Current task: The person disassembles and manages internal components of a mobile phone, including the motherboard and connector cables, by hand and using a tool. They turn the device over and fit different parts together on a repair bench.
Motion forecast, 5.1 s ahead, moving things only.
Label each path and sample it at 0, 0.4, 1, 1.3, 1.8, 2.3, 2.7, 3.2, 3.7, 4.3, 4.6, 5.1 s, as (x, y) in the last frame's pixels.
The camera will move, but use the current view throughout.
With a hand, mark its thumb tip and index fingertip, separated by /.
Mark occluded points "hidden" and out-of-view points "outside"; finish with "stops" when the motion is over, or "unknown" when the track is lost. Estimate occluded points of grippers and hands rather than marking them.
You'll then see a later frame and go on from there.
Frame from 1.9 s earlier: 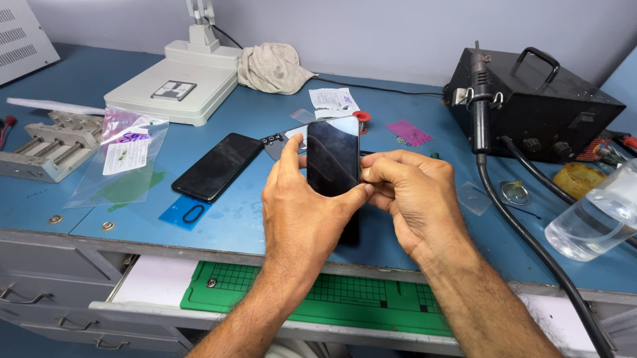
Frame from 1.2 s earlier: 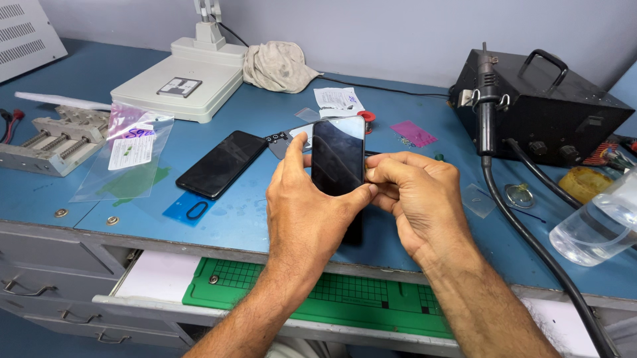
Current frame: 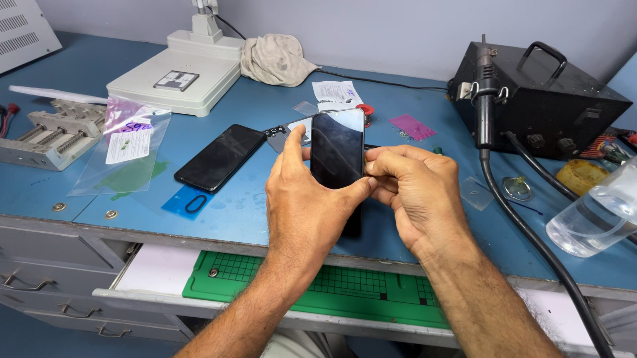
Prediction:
opened smartphone with exposed circuit boards: (337, 171) (338, 170) (335, 170) (336, 170) (336, 170) (335, 158) (342, 164) (347, 168) (351, 173) (351, 175) (354, 178) (353, 181)
left hand: (374, 186)/(298, 127) (375, 185)/(298, 127) (375, 180)/(296, 124) (370, 178)/(294, 126) (367, 178)/(293, 126) (327, 140)/(340, 125) (306, 149)/(346, 140) (320, 152)/(353, 139) (327, 156)/(358, 142) (327, 157)/(361, 143) (330, 157)/(365, 145) (332, 160)/(360, 149)
right hand: (375, 160)/(370, 158) (377, 160)/(369, 158) (378, 159)/(371, 157) (370, 164)/(371, 157) (370, 165)/(370, 157) (387, 144)/(377, 144) (370, 140)/(367, 135) (354, 141)/(355, 136) (359, 139)/(365, 142) (355, 148)/(356, 145) (358, 147)/(359, 146) (362, 150)/(369, 150)

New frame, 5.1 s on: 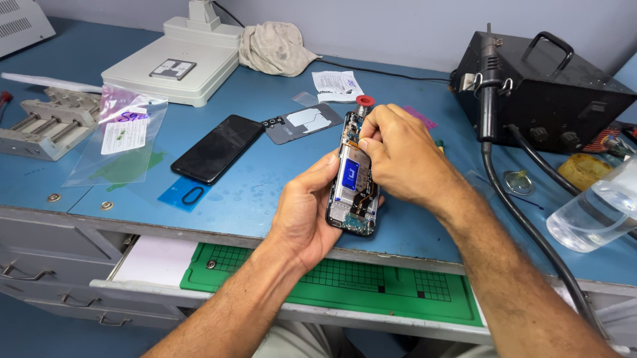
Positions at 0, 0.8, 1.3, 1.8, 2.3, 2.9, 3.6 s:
opened smartphone with exposed circuit boards: (355, 174) (330, 114) (316, 156) (346, 168) (348, 172) (349, 174) (345, 178)
small button flex cable: hidden (362, 176) (395, 175) stops
left hand: (335, 153)/(363, 142) (339, 122)/(325, 104) (294, 129)/(329, 130) (347, 161)/(354, 135) (350, 162)/(359, 139) (355, 168)/(364, 137) (348, 170)/(358, 146)
right hand: (365, 143)/(372, 144) (385, 163)/(383, 151) (400, 166)/(402, 158) (387, 128)/(380, 125) (381, 130)/(381, 122) (380, 132)/(382, 125) (406, 109)/(405, 107)

